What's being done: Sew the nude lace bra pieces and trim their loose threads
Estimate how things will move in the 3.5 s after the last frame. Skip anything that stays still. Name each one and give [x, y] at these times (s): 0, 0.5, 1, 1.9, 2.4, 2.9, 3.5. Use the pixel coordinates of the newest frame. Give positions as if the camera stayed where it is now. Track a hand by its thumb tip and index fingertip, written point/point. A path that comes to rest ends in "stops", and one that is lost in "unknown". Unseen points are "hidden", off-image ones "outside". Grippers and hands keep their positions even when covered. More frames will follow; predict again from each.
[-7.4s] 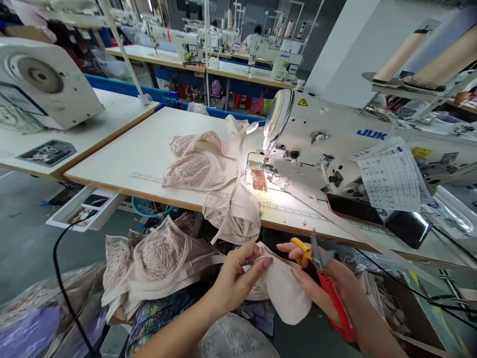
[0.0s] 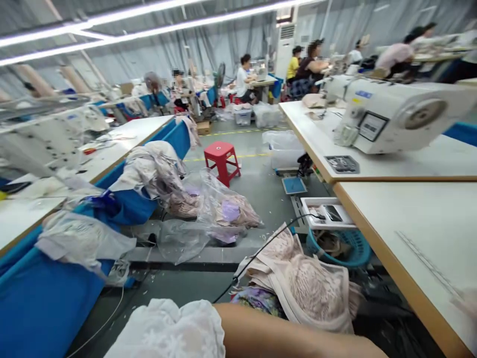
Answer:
nude lace bra: hidden hidden [356, 343] outside outside outside [350, 347]

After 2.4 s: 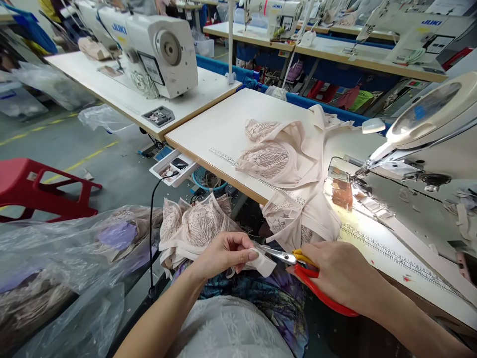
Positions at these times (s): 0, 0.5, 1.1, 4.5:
red and yellow scissors: [298, 264] [268, 261] [286, 263] [243, 269]
nude lace bra: [220, 244] [226, 252] [230, 236] [201, 234]
left hand: [261, 254]/[251, 259] [242, 281]/[238, 283] [187, 216]/[192, 222] [211, 225]/[215, 223]
right hand: [290, 259]/[314, 271] [266, 263]/[261, 253] [272, 253]/[280, 249] [237, 283]/[238, 262]

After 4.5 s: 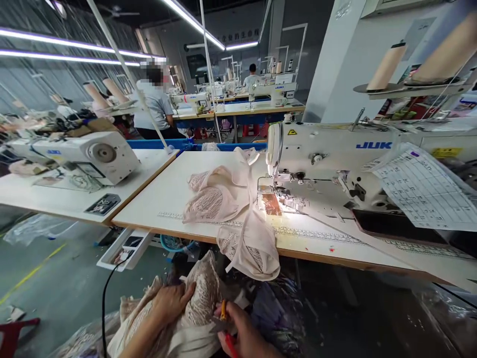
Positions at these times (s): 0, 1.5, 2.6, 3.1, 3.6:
red and yellow scissors: [225, 328] [188, 225] hidden hidden [230, 312]
nude lace bra: [190, 313] [169, 357] stops
nude lace bra: [233, 224] [205, 247] [216, 269] [217, 248] [224, 240]
left hand: [185, 293]/[191, 288] [115, 270]/[128, 273] [194, 247]/[207, 257] [194, 285]/[196, 291] [196, 298]/[204, 298]
right hand: [225, 351]/[217, 322] [170, 253]/[180, 244] unknown

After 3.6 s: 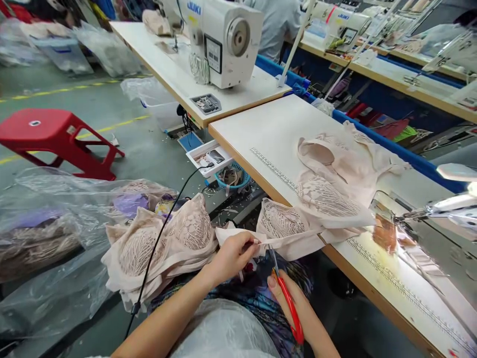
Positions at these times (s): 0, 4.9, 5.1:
red and yellow scissors: [279, 280] hidden [312, 245]
left hand: [257, 245]/[259, 249] [251, 228]/[256, 224] [254, 226]/[252, 236]

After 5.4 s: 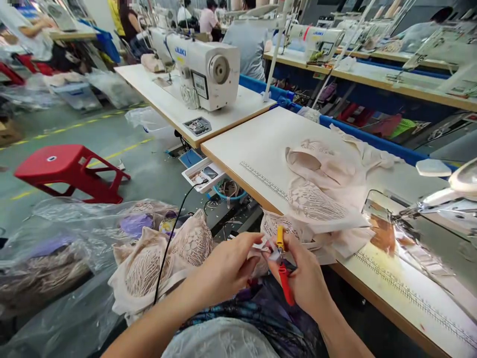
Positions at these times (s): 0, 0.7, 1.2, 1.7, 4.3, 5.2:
red and yellow scissors: [282, 263] [298, 252] [288, 266] [299, 267] [343, 233] [299, 216]
nude lace bra: [298, 227] [303, 224] [303, 227] [305, 229] [350, 246] [350, 246]
nude lace bra: [324, 164] [324, 164] [324, 164] [324, 164] [304, 163] [304, 155]
left hand: [256, 259]/[268, 253] [265, 243]/[261, 255] [262, 250]/[256, 256] [270, 259]/[259, 262] [279, 194]/[276, 196] [272, 192]/[279, 193]
right hand: [272, 257]/[272, 252] [274, 249]/[274, 245] [275, 258]/[280, 259] [286, 277]/[315, 273] [333, 225]/[332, 218] [303, 212]/[300, 211]

